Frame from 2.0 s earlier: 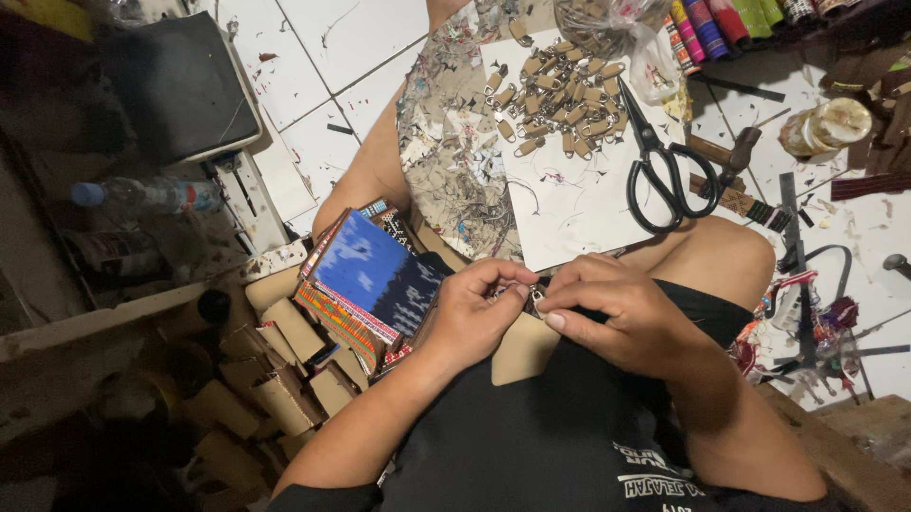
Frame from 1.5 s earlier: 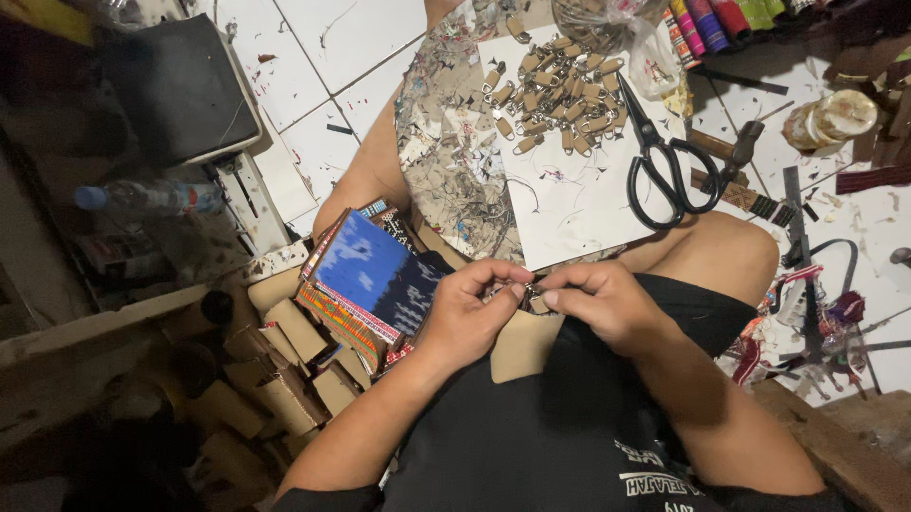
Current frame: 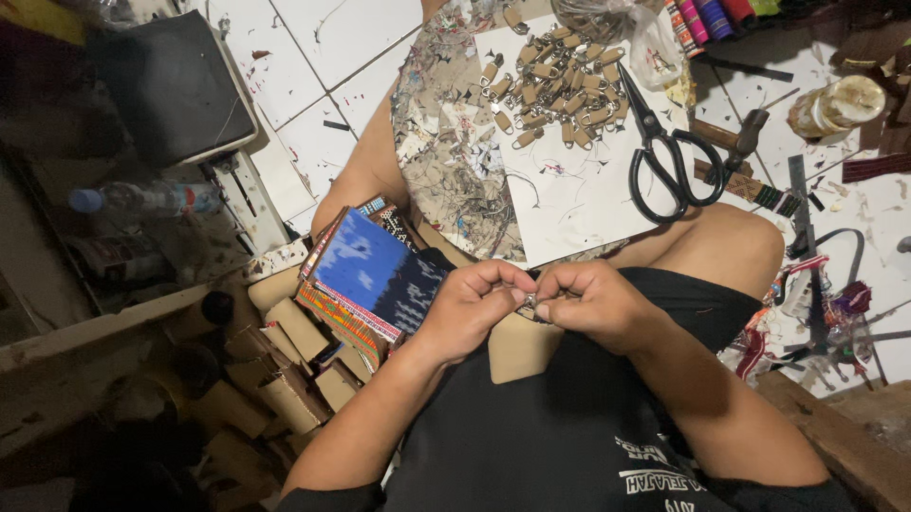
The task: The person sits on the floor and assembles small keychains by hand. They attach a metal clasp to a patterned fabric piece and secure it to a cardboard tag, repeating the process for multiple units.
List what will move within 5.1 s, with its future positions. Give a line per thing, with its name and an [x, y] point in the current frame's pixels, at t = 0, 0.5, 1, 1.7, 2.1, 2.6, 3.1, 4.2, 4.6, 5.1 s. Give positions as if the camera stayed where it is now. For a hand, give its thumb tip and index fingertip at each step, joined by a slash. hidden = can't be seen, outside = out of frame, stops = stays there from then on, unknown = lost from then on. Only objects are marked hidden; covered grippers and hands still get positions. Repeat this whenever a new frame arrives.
left hand: [521, 294]/[529, 284] [517, 297]/[529, 287] [518, 300]/[524, 261] [522, 295]/[527, 264] [520, 293]/[527, 276] [520, 294]/[529, 280] [518, 297]/[528, 284] [518, 298]/[521, 268] [521, 296]/[525, 270] [517, 294]/[528, 279]
right hand: [539, 309]/[538, 306] [541, 299]/[539, 305] [541, 295]/[529, 289] [529, 301]/[528, 294] [544, 293]/[538, 288] [540, 296]/[538, 294] [541, 297]/[541, 296] [529, 302]/[528, 294] [528, 298]/[526, 289] [541, 295]/[537, 294]

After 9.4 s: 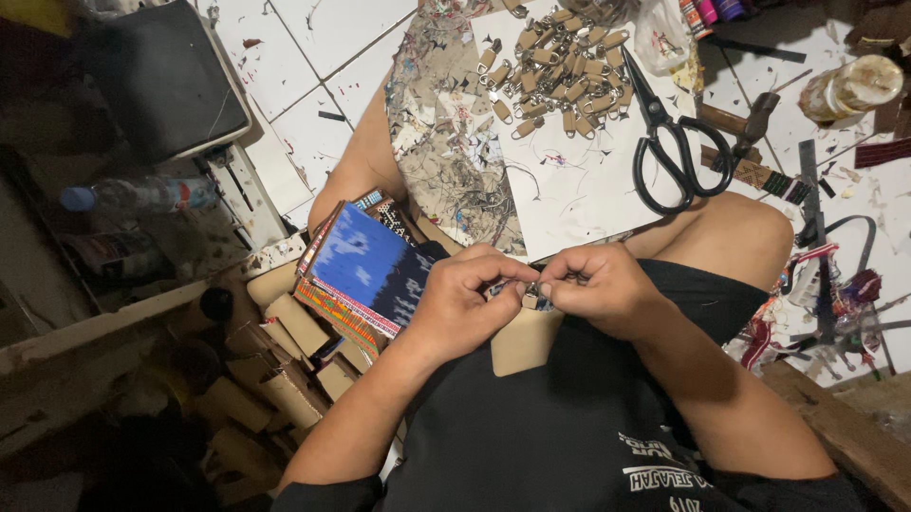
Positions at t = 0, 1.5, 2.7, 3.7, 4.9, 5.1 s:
tan zippered pouch with patterned fabric lining: [525, 334] [527, 335] [527, 330] [531, 307] [523, 250] [514, 249]
left hand: [521, 287]/[533, 274] [524, 288]/[529, 268] [519, 282]/[510, 270] [539, 326]/[536, 255] [537, 286]/[523, 248] [511, 272]/[490, 230]
right hand: [548, 291]/[544, 292] [547, 283]/[537, 283] [544, 285]/[536, 285] [564, 293]/[554, 285] [556, 245]/[554, 224] [556, 244]/[548, 225]

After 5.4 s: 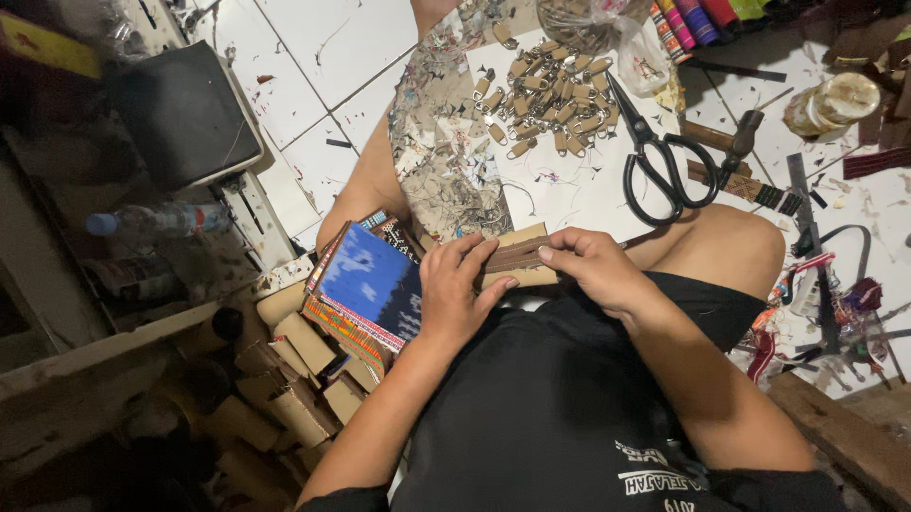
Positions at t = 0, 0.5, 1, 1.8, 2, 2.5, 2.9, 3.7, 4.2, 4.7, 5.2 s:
tan zippered pouch with patterned fabric lining: [512, 259] [516, 267] [527, 315] [540, 343] [541, 343] [541, 341] [543, 340] [542, 343] stops
left hand: [512, 281]/[494, 243] [505, 274]/[499, 242] [542, 339]/[539, 274] [543, 367]/[554, 325] [542, 359]/[551, 328] [544, 354]/[552, 325] [547, 355]/[554, 326] [532, 304]/[534, 285] [532, 305]/[532, 281] [532, 303]/[535, 280] [529, 307]/[526, 273]
right hand: [542, 252]/[539, 247] [568, 243]/[547, 249] [544, 295]/[539, 287] [541, 316]/[538, 301] [542, 316]/[540, 302] [539, 310]/[541, 298] [540, 306]/[542, 294] [557, 310]/[551, 293] [558, 302]/[549, 302] [554, 301]/[546, 301] [546, 311]/[541, 294]

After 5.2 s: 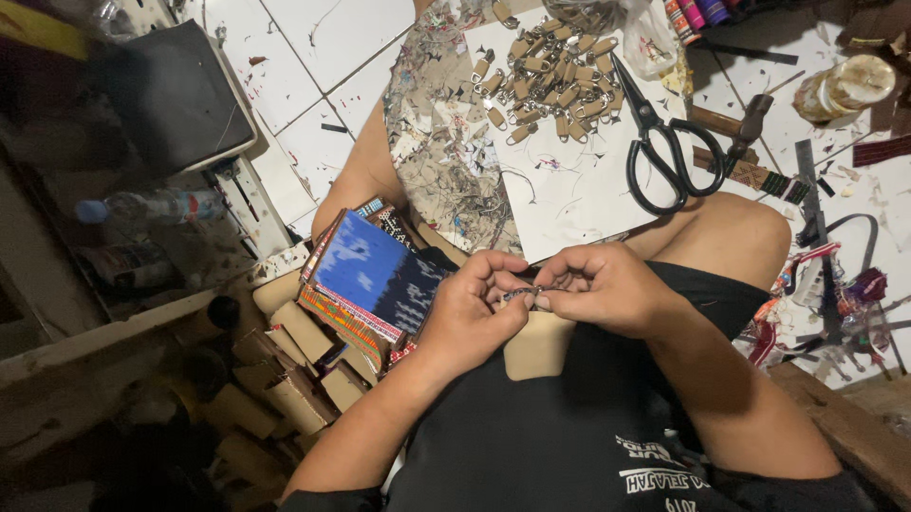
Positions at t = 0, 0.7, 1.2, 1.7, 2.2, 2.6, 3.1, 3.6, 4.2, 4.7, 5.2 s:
left hand: [528, 300]/[525, 265] [528, 296]/[531, 271] [527, 292]/[532, 276] [530, 293]/[539, 279] [529, 294]/[539, 283] [528, 296]/[531, 272] [525, 297]/[519, 269] [531, 297]/[531, 271] [529, 300]/[537, 285] stops

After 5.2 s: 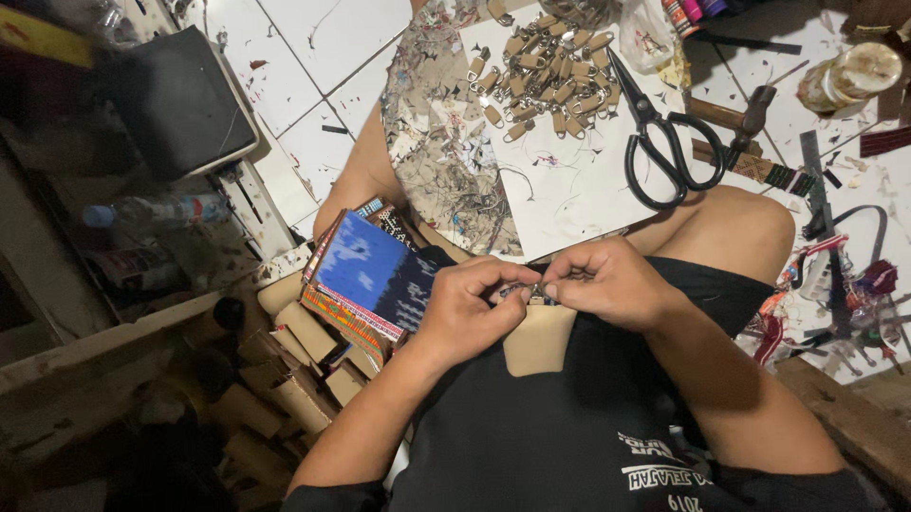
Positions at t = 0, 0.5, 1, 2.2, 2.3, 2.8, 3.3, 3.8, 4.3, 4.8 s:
tan zippered pouch with patterned fabric lining: [538, 336] [542, 341] [547, 346] [542, 347] [545, 348] [545, 354] [539, 324] [545, 288] [537, 237] [532, 232]
left hand: [527, 294]/[534, 278] [529, 294]/[541, 284] [531, 293]/[542, 285] [521, 294]/[516, 277] [523, 294]/[518, 279] [525, 298]/[510, 288] [505, 290]/[499, 256] [495, 265]/[494, 243] [495, 262]/[474, 247] [490, 264]/[471, 244]
right hand: [551, 290]/[545, 286] [544, 290]/[540, 289] [542, 294]/[536, 287] [545, 304]/[539, 297] [540, 305]/[545, 306] [543, 308]/[538, 306] [543, 295]/[541, 286] [583, 284]/[564, 269] [589, 224]/[587, 216] [580, 221]/[574, 222]

